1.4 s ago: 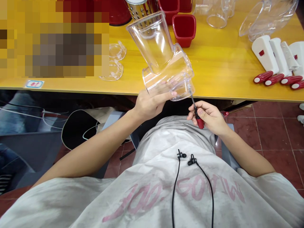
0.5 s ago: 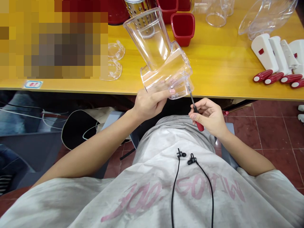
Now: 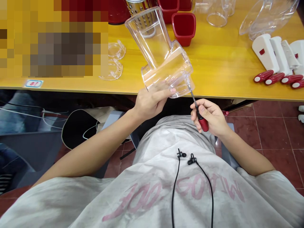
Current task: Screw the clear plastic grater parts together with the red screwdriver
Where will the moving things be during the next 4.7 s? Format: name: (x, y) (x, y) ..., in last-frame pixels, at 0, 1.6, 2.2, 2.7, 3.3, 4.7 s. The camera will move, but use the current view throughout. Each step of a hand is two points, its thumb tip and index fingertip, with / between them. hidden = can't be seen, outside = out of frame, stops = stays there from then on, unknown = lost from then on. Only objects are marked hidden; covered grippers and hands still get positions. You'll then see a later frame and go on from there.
clear plastic grater housing: (162, 58) (166, 66) (167, 65) (165, 64) (167, 63) (168, 63)
red-handled screwdriver: (198, 110) (206, 101) (201, 107) (208, 96) (210, 92) (209, 76)
left hand: (166, 95)/(174, 90) (166, 98)/(164, 74) (166, 96)/(166, 75) (164, 94)/(164, 73) (163, 94)/(167, 74) (167, 91)/(174, 72)
right hand: (198, 105)/(192, 108) (193, 104)/(196, 91) (199, 112)/(191, 106) (210, 100)/(199, 94) (209, 97)/(198, 91) (218, 79)/(214, 84)

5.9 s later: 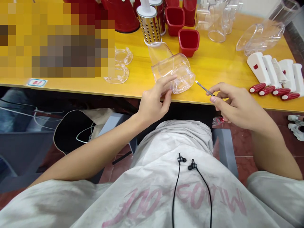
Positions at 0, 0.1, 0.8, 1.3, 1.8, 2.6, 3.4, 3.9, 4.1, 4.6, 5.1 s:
clear plastic grater housing: (171, 69) (171, 69) (171, 70) (171, 70) (171, 71) (172, 72) (176, 64) (175, 65) (173, 66) (181, 79) (175, 78)
red-handled screwdriver: (212, 95) (213, 95) (210, 99) (211, 96) (209, 94) (208, 97) (202, 96) (202, 97) (203, 98) (220, 101) (227, 80)
left hand: (171, 94)/(176, 78) (171, 94)/(176, 77) (173, 96)/(174, 79) (172, 98)/(175, 79) (174, 100)/(176, 81) (173, 99)/(173, 78) (169, 94)/(167, 85) (169, 93)/(159, 85) (173, 96)/(161, 76) (193, 92)/(186, 70) (192, 92)/(181, 60)
right hand: (208, 99)/(206, 99) (210, 98)/(206, 96) (208, 102)/(199, 97) (211, 101)/(203, 95) (206, 97)/(198, 96) (204, 101)/(195, 97) (201, 100)/(192, 90) (199, 101)/(190, 91) (200, 100)/(191, 93) (218, 108)/(210, 98) (222, 84)/(225, 78)

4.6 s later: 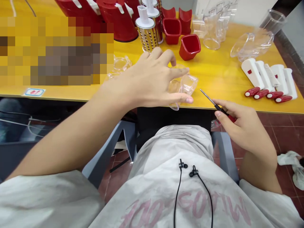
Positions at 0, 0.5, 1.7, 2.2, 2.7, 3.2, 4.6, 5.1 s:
clear plastic grater housing: (180, 86) (174, 85) stops
red-handled screwdriver: (218, 106) (223, 86) (217, 83) stops
left hand: (192, 98)/(184, 77) (191, 99)/(179, 67) (186, 101)/(181, 69) (189, 102)/(180, 69) (189, 101)/(180, 69) (187, 103)/(180, 68) (182, 97)/(179, 68) (181, 100)/(179, 68)
right hand: (216, 113)/(208, 103) (219, 90)/(221, 84) (216, 84)/(224, 79) (220, 80)/(224, 79) (218, 79)/(228, 81) (213, 89)/(225, 83) (218, 88)/(228, 85) (216, 86)/(224, 82)

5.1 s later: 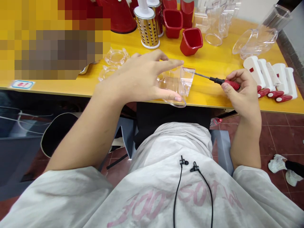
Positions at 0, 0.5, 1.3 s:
clear plastic grater housing: (174, 83) (176, 85) (164, 88)
left hand: (181, 97)/(180, 63) (184, 102)/(183, 66) (172, 116)/(174, 68)

